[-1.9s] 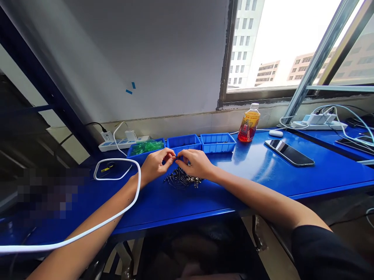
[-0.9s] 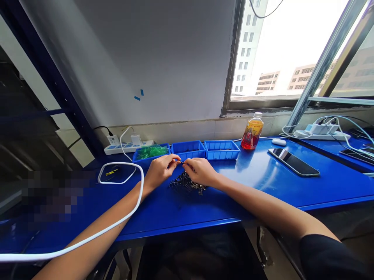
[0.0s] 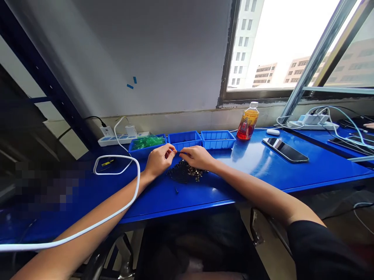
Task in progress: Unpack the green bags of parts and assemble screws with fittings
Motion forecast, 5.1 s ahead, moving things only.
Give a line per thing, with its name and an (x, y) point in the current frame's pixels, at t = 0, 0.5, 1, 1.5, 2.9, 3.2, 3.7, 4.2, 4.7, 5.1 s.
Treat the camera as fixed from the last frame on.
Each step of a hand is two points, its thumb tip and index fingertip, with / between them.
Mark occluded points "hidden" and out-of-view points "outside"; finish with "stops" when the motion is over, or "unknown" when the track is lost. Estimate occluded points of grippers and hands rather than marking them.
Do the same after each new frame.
left hand: (174, 151)/(174, 153) (175, 151)/(174, 154) (175, 151)/(174, 153) (175, 151)/(174, 153) (176, 152)/(174, 156) (176, 152)/(175, 156) (176, 156)/(172, 161) (176, 155)/(176, 158) stops

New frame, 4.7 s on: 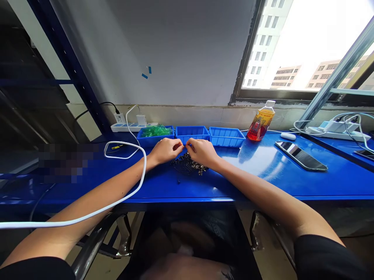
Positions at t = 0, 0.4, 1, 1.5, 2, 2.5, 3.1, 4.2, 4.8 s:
left hand: (183, 147)/(181, 152) (183, 146)/(182, 149) (184, 146)/(187, 146) (184, 147)/(186, 146) (183, 146)/(181, 151) (183, 147)/(183, 145) (183, 144)/(182, 146) (171, 147)/(167, 149) (179, 149)/(184, 147)
right hand: (188, 146)/(186, 147) (188, 145)/(186, 146) (188, 145)/(187, 146) (188, 145)/(187, 146) (187, 146)/(186, 145) (189, 144)/(187, 145) (188, 145)/(185, 144) (209, 130)/(206, 130) (209, 132)/(206, 133)

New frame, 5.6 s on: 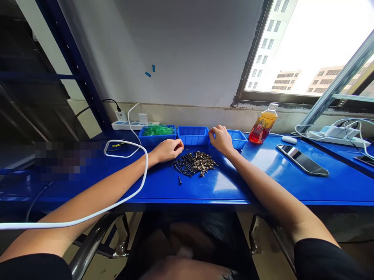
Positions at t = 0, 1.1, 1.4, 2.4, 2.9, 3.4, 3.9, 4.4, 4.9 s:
left hand: (181, 149)/(180, 152) (181, 148)/(180, 149) (185, 148)/(184, 149) (186, 149)/(190, 144) (186, 152)/(191, 145) (186, 149)/(190, 147) (189, 149)/(195, 151) stops
right hand: (210, 133)/(208, 135) (192, 147)/(189, 146) (191, 149)/(189, 150) (195, 145)/(193, 147) (196, 142)/(194, 146) (203, 137)/(202, 140) (201, 138)/(200, 141) stops

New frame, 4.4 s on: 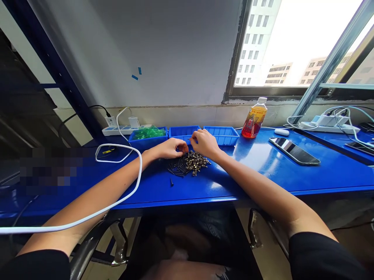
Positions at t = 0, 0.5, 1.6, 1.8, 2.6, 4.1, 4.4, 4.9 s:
left hand: (181, 153)/(186, 154) (182, 151)/(186, 152) (190, 156)/(190, 155) (192, 156)/(193, 155) (190, 149)/(195, 152) (185, 140)/(185, 138) (183, 142)/(184, 141) (182, 138)/(182, 140)
right hand: (192, 138)/(191, 141) (192, 138)/(191, 142) (191, 142)/(190, 146) (191, 143)/(190, 149) (194, 135)/(192, 140) (191, 139)/(190, 143) (190, 141)/(188, 145) (188, 141)/(185, 137)

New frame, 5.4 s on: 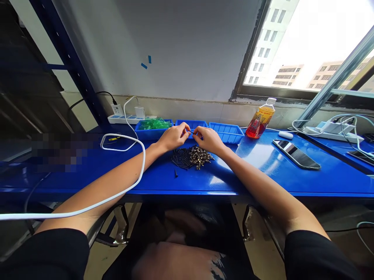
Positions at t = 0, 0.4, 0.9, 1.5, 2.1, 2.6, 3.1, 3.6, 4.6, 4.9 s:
left hand: (189, 134)/(189, 132) (189, 135)/(190, 133) (189, 134)/(189, 136) (189, 134)/(188, 137) (188, 133)/(187, 134) (189, 137)/(187, 137) (189, 137)/(189, 139) (188, 136)/(188, 140) (192, 148)/(194, 150) (192, 149)/(193, 150)
right hand: (193, 136)/(192, 135) (193, 135)/(190, 139) (193, 134)/(192, 141) (193, 137)/(190, 135) (194, 135)/(190, 131) (193, 135)/(192, 136) (193, 137)/(192, 140) (194, 137)/(190, 135) (207, 125)/(205, 127) (207, 125)/(205, 125)

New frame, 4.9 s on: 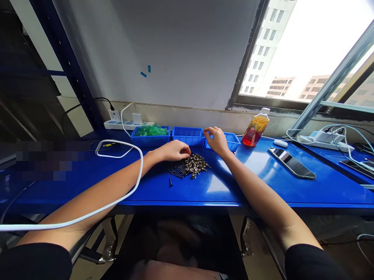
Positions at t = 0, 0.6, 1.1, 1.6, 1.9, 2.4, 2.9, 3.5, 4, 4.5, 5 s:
left hand: (188, 157)/(190, 158) (189, 144)/(189, 145) (187, 138)/(188, 139) (187, 139)/(189, 140) (184, 139)/(187, 138) (185, 138)/(184, 141) (186, 141)/(186, 141) (186, 141)/(186, 145) (184, 140)/(184, 145) (184, 143)/(184, 150) (184, 146)/(184, 149)
right hand: (204, 133)/(202, 133) (199, 135)/(195, 134) (185, 142)/(188, 150) (185, 144)/(190, 151) (187, 141)/(186, 147) (187, 142)/(186, 140) (188, 140)/(187, 145) (188, 143)/(188, 147) (187, 147)/(185, 143) (186, 146)/(186, 149) (186, 146)/(185, 146)

